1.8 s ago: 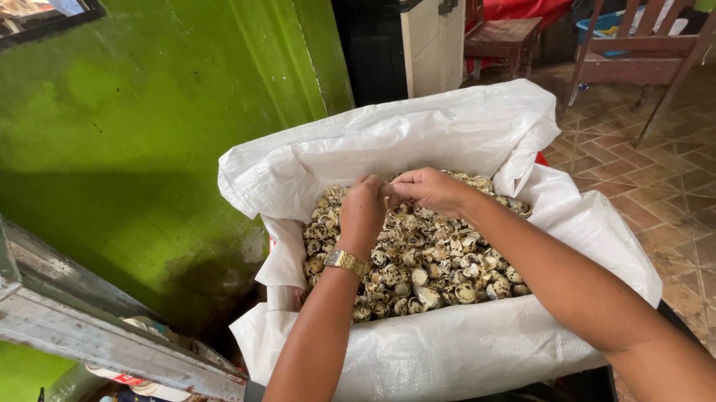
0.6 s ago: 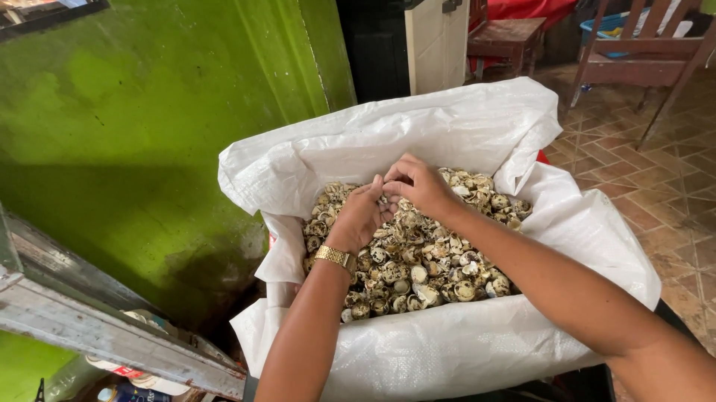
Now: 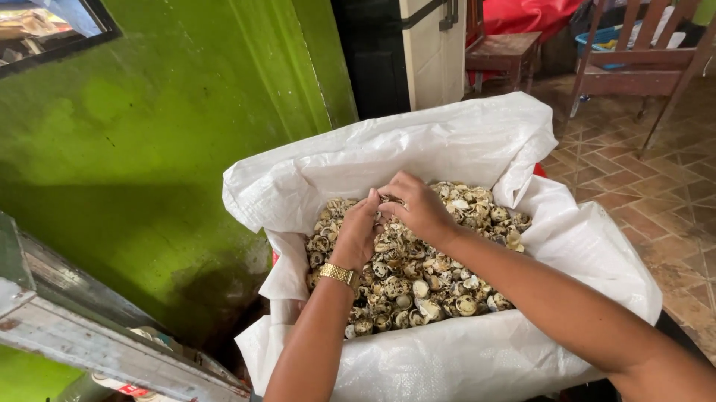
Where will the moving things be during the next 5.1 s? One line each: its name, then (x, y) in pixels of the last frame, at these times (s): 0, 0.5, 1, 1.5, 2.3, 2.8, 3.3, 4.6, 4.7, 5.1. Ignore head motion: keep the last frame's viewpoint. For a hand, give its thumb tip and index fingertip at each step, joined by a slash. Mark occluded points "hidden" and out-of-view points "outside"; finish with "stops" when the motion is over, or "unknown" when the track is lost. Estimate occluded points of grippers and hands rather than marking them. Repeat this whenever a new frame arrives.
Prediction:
left hand: (374, 189)/(387, 200) (392, 193)/(402, 199) (381, 193)/(385, 196) (396, 205)/(390, 184) (381, 189)/(393, 202) (370, 185)/(382, 203) (377, 193)/(384, 206) (389, 199)/(392, 206) (389, 200)/(391, 206) (379, 188)/(389, 212)
right hand: (377, 207)/(377, 195) (389, 193)/(396, 199) (385, 195)/(382, 193) (399, 190)/(395, 198) (385, 196)/(388, 198) (377, 203)/(377, 194) (380, 202)/(376, 194) (398, 194)/(391, 194) (402, 195)/(386, 188) (391, 194)/(388, 188)

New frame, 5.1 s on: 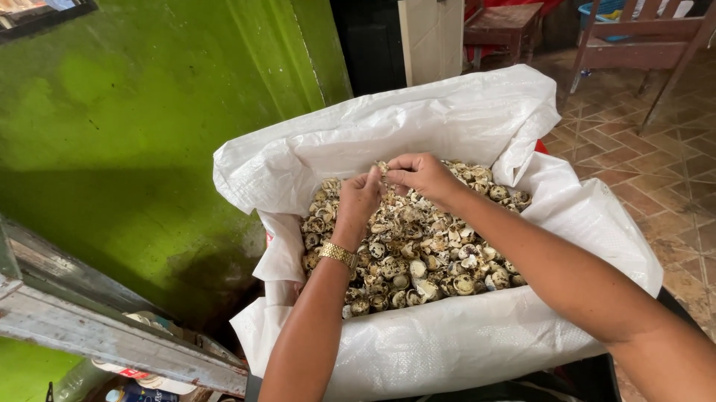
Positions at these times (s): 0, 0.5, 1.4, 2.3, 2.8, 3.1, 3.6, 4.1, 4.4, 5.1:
handful of speckled quail eggshells: (381, 170) (387, 176) hidden (390, 176) (382, 174) (390, 174) hidden hidden hidden (395, 188)
left hand: (375, 169)/(385, 193) (378, 179)/(381, 189) (367, 173)/(373, 192) (398, 181)/(393, 171) (383, 176)/(378, 181) (401, 184)/(389, 165) (361, 168)/(362, 177) (357, 182)/(362, 190) (361, 183)/(376, 192) (391, 183)/(398, 187)
right hand: (388, 175)/(384, 169) (397, 164)/(395, 173) (393, 210)/(399, 207) (395, 173)/(397, 187) (383, 172)/(385, 175) (392, 168)/(395, 181) (384, 188)/(385, 199) (388, 258)/(386, 255) (399, 192)/(400, 195) (389, 179)/(387, 177)

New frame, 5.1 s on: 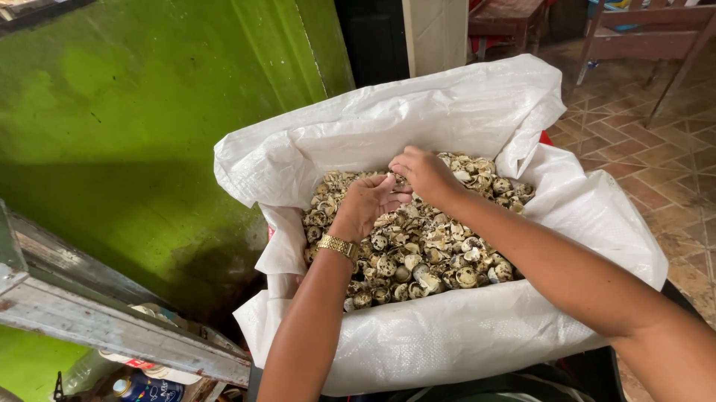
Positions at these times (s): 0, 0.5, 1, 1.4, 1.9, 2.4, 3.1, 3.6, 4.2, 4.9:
handful of speckled quail eggshells: (398, 180) (378, 176) (389, 174) (394, 175) (383, 171) (390, 174) (388, 172) (390, 167) (380, 172) (391, 172)
left hand: (395, 175)/(402, 179) (380, 165)/(384, 174) (382, 172)/(389, 177) (406, 190)/(392, 170) (383, 171)/(377, 183) (384, 166)/(397, 177) (385, 159)/(399, 177) (401, 172)/(390, 159) (380, 167)/(376, 174) (391, 169)/(397, 171)
right hand: (392, 170)/(390, 169) (378, 182)/(379, 172) (389, 168)/(390, 173) (395, 171)/(393, 176) (387, 160)/(389, 178) (386, 164)/(390, 166) (386, 162)/(391, 168) (394, 152)/(393, 168) (387, 174)/(386, 180) (386, 165)/(390, 165)

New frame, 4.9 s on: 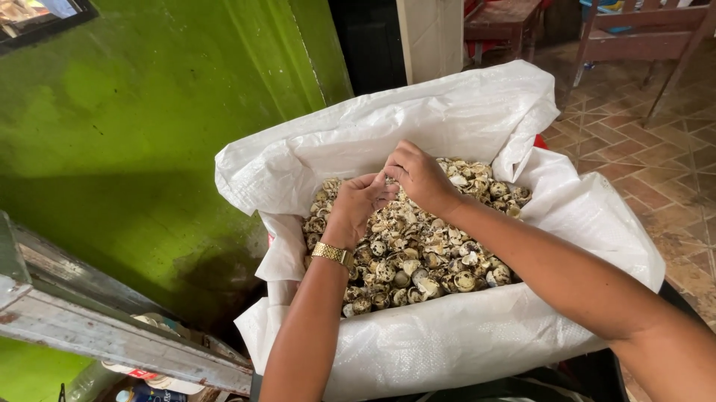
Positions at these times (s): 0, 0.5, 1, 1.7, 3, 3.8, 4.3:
left hand: (387, 174)/(393, 176) (381, 177)/(391, 175) (382, 171)/(386, 182) (403, 178)/(388, 160) (403, 189)/(394, 180) (381, 171)/(383, 161) (374, 181)/(376, 181)
right hand: (382, 170)/(387, 170) (377, 176)/(376, 167) (384, 160)/(384, 173) (388, 164)/(389, 180) (400, 182)/(397, 186) (393, 183)/(386, 180) (390, 176)/(391, 184)

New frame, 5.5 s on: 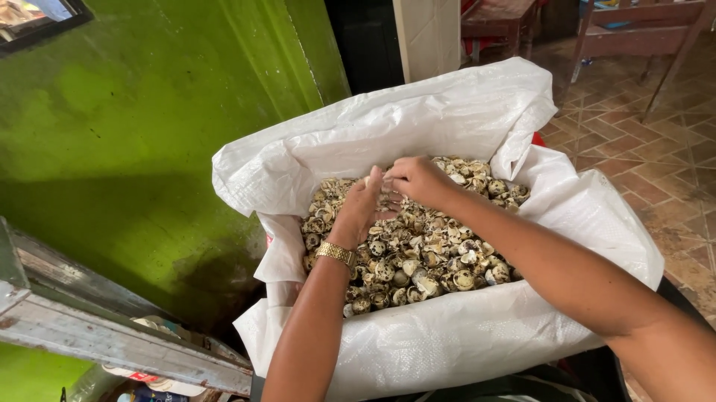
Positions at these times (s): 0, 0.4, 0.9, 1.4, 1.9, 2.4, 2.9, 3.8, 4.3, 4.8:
handful of speckled quail eggshells: (386, 186) (364, 184) (361, 198) (388, 178) (378, 177) (384, 180) stops
left hand: (378, 167)/(394, 178) (361, 175)/(368, 172) (359, 174)/(363, 178) (381, 170)/(378, 180) (368, 185)/(358, 175) (397, 176)/(380, 177) (379, 180)/(386, 181) (381, 181)/(386, 193) (392, 166)/(374, 183) (384, 158)/(378, 186)
right hand: (389, 187)/(396, 193) (403, 192)/(405, 188) (388, 242)/(372, 226) (404, 185)/(390, 168) (388, 180)/(381, 171) (389, 179)/(387, 175) (393, 182)/(385, 168) (388, 166)/(394, 175) (390, 168)/(391, 178) (386, 200)/(379, 186)

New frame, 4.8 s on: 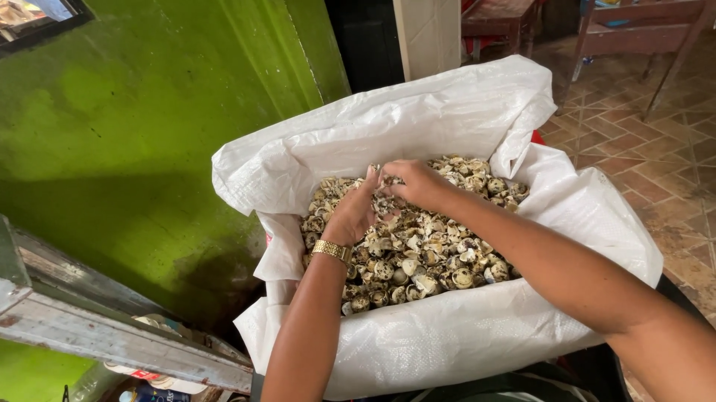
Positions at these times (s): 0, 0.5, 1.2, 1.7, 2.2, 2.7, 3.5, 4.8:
handful of speckled quail eggshells: (383, 179) (380, 180) (391, 183) (365, 175) (373, 178) (373, 176) (362, 178) (362, 176)
left hand: (385, 156)/(379, 184) (399, 190)/(389, 176) (382, 192)/(382, 188) (373, 179)/(374, 194) (387, 178)/(383, 184) (378, 172)/(378, 185) (381, 174)/(382, 190) (362, 168)/(370, 187)
right hand: (387, 198)/(380, 184) (390, 170)/(398, 181) (391, 179)/(394, 188) (388, 190)/(377, 186) (393, 182)/(389, 173) (396, 188)/(385, 176) (380, 179)/(379, 170) (392, 181)/(387, 184)

